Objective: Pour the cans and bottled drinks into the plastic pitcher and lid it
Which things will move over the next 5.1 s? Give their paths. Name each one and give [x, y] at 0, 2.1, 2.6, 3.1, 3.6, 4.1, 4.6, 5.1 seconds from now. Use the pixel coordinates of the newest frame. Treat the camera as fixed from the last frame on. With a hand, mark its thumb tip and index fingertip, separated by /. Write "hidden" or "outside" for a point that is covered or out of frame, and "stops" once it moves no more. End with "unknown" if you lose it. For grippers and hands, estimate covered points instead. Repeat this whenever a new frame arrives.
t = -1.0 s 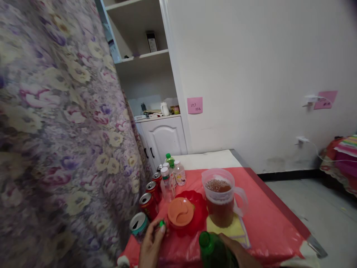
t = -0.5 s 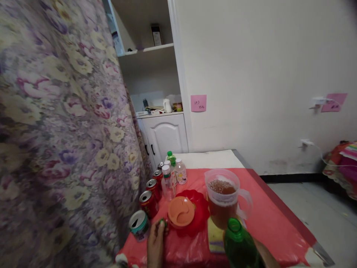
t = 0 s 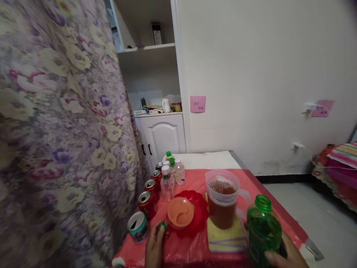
green plastic drink bottle: [264, 234] [264, 175] [261, 175] [260, 176] [259, 174] [257, 174] [258, 172] [258, 167]
right hand: [267, 245]/[258, 223] [275, 186]/[264, 169] [271, 185]/[261, 170] [268, 182]/[260, 170] [265, 179]/[260, 167] [264, 179]/[259, 167] [265, 178]/[259, 164] [266, 173]/[258, 159]

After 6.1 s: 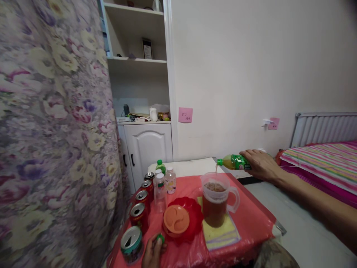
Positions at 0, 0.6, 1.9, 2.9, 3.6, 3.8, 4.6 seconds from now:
green plastic drink bottle: [241, 162] [242, 161] [245, 161] [245, 161] [245, 161] [245, 161] [247, 158]
right hand: [247, 166]/[240, 157] [247, 166]/[241, 156] [251, 165]/[244, 155] [251, 164]/[243, 156] [250, 163]/[242, 154] [252, 163]/[242, 154] [255, 159]/[244, 151]

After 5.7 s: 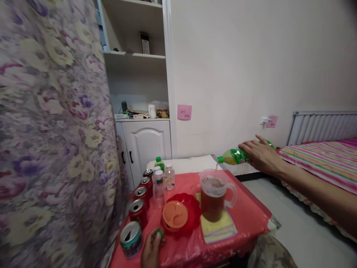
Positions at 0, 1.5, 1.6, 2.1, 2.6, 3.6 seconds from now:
green plastic drink bottle: [244, 154] [234, 156] [232, 155] [225, 157] [233, 157] [240, 160]
green bottle cap: [160, 233] [160, 233] [160, 233] [160, 233] [160, 233] [165, 241]
left hand: [159, 233]/[158, 230] [160, 232]/[159, 230] [160, 232]/[159, 230] [161, 232]/[159, 230] [161, 232]/[159, 230] [165, 240]/[164, 238]
right hand: [251, 156]/[239, 149] [235, 154]/[228, 156] [232, 154]/[227, 156] [222, 160]/[219, 159] [229, 158]/[225, 158] [242, 161]/[233, 160]

